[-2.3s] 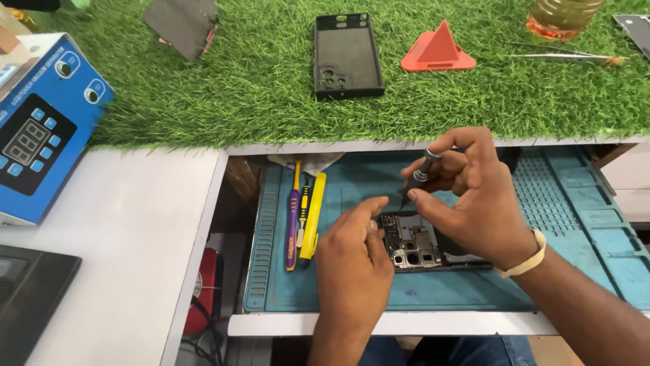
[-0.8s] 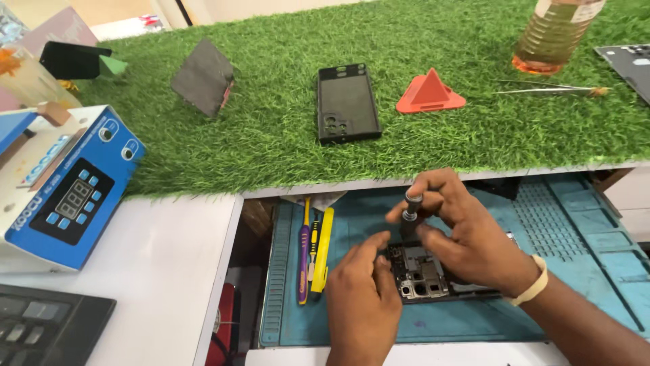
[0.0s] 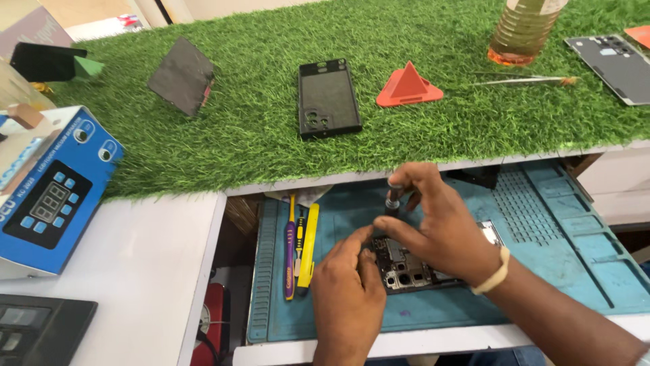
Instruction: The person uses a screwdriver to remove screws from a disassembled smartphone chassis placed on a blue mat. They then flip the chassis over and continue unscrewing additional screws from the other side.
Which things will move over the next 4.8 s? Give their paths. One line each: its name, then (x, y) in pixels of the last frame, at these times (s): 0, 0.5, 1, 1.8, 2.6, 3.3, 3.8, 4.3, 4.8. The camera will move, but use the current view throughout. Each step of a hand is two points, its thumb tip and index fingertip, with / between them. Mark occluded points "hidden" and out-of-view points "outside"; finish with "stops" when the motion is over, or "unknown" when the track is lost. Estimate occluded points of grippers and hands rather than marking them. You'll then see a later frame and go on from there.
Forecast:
black precision screwdriver: (392, 203) (397, 206) (413, 222) (407, 230) (411, 223) (411, 219) (408, 219) (393, 225) (401, 227)
left hand: (365, 252)/(368, 227) (375, 256)/(377, 233) (384, 272)/(387, 246) (384, 280)/(389, 252) (384, 278)/(390, 251) (381, 274)/(385, 248) (381, 267)/(383, 242) (381, 264)/(382, 238) (388, 274)/(388, 243)
right hand: (384, 224)/(397, 180) (394, 225)/(401, 179) (417, 234)/(418, 196) (405, 251)/(410, 207) (403, 240)/(417, 197) (402, 238)/(415, 193) (404, 237)/(420, 195) (395, 243)/(398, 204) (398, 248)/(398, 200)

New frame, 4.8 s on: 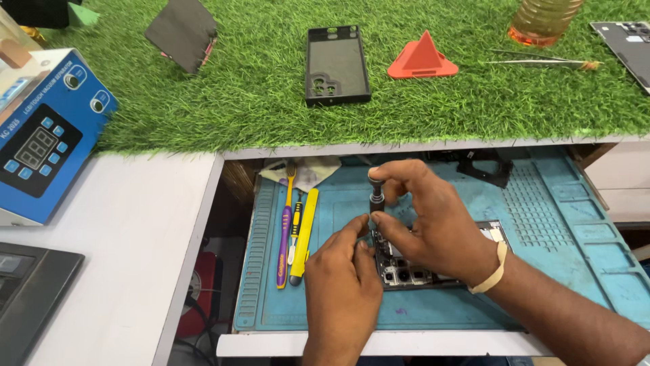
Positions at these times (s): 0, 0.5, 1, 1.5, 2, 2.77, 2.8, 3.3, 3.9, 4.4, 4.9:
black precision screwdriver: (377, 200) (376, 192) (382, 198) (383, 189) (382, 195) (382, 198) (382, 197) (384, 189) (405, 199) (400, 208) (398, 215)
right hand: (373, 222)/(375, 172) (370, 210)/(380, 165) (378, 211)/(380, 172) (379, 207)/(387, 161) (382, 212)/(382, 168) (379, 213)/(384, 167) (378, 212)/(383, 167) (376, 208)/(389, 160) (399, 216)/(415, 166) (392, 226)/(406, 179) (387, 233)/(408, 188)

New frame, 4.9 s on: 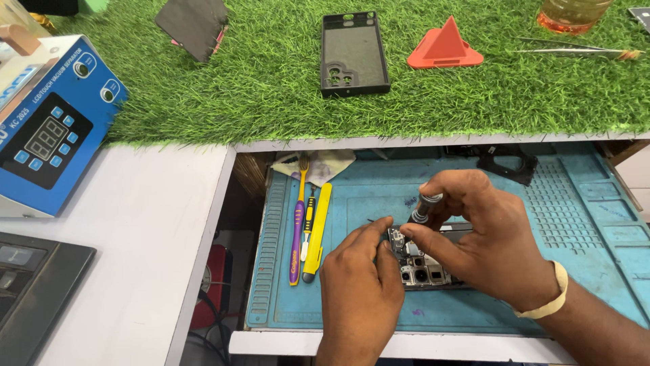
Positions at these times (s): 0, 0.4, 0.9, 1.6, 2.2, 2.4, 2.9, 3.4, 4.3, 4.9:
left hand: (384, 243)/(388, 220) (385, 245)/(389, 219) (384, 244)/(389, 218) (381, 244)/(389, 220) (383, 243)/(391, 216) (384, 243)/(390, 219) (419, 256)/(392, 186) (409, 247)/(386, 192) (354, 225)/(357, 192) (376, 233)/(373, 197)
right hand: (406, 234)/(432, 186) (406, 242)/(425, 199) (405, 231)/(431, 189) (401, 236)/(409, 185) (423, 234)/(417, 194) (405, 234)/(420, 185) (430, 215)/(430, 198) (429, 222)/(443, 208) (423, 216)/(450, 183) (422, 232)/(435, 198)

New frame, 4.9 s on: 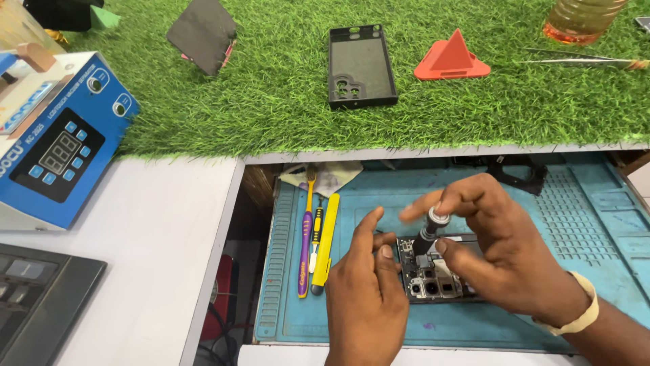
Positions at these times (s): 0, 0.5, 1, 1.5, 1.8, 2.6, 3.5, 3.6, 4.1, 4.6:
black precision screwdriver: (427, 235) (433, 228) (428, 237) (450, 250) (446, 257) (444, 266) (438, 262) (442, 262) (437, 254) (442, 260)
left hand: (383, 249)/(379, 212) (388, 250)/(382, 210) (392, 250)/(388, 212) (396, 248)/(389, 210) (397, 249)/(390, 212) (410, 264)/(417, 220) (448, 277)/(428, 251) (428, 271)/(414, 241) (396, 266)/(399, 229) (395, 272)/(405, 228)
right hand: (431, 249)/(444, 214) (423, 246)/(450, 196) (434, 255)/(436, 213) (447, 273)/(482, 223) (446, 282)/(472, 234) (457, 269)/(456, 244) (445, 276)/(463, 261) (440, 267)/(462, 242) (432, 275)/(457, 226) (444, 283)/(458, 238)

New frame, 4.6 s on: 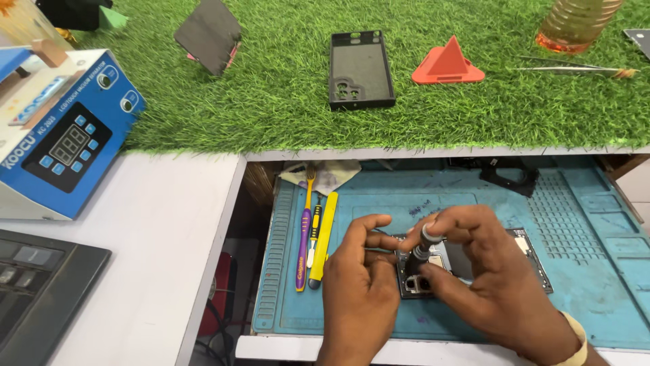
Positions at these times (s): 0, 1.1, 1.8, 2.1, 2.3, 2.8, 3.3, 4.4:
black precision screwdriver: (420, 252) (417, 250) (422, 244) (423, 246) (422, 248) (415, 255) (413, 225) (417, 237)
left hand: (377, 264)/(388, 222) (400, 323)/(421, 288) (401, 259)/(399, 216) (399, 270)/(370, 216) (401, 280)/(370, 217) (387, 252)/(366, 212) (384, 229)/(381, 203) (394, 241)/(407, 223)
right hand: (423, 275)/(436, 231) (414, 275)/(445, 229) (431, 249)/(441, 234) (435, 241)/(442, 223) (436, 249)/(448, 231) (413, 269)/(426, 231) (401, 249)/(426, 204) (403, 257)/(428, 213)

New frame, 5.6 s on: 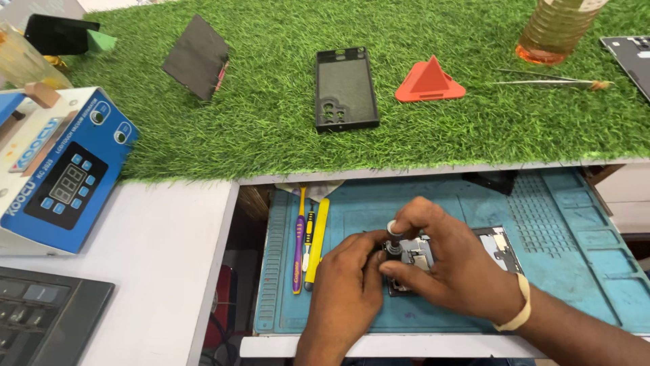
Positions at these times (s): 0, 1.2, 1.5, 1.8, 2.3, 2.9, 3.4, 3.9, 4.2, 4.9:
black precision screwdriver: (393, 245) (406, 253) (405, 250) (419, 245) (431, 257) (433, 258) (433, 258) (425, 260) (417, 263) (422, 258)
left hand: (379, 254)/(387, 235) (370, 267)/(382, 212) (379, 261)/(383, 211) (373, 252)/(379, 227) (376, 251)/(380, 231) (375, 254)/(381, 231) (375, 253)/(382, 229) (374, 253)/(383, 228) (373, 255)/(382, 231) (373, 259)/(384, 235)
right hand: (392, 271)/(399, 229) (407, 277)/(413, 240) (408, 275)/(412, 234) (414, 269)/(428, 220) (428, 280)/(449, 236) (421, 275)/(456, 234) (423, 274)/(456, 232) (405, 279)/(445, 239) (411, 287)/(431, 252) (413, 278)/(435, 233)

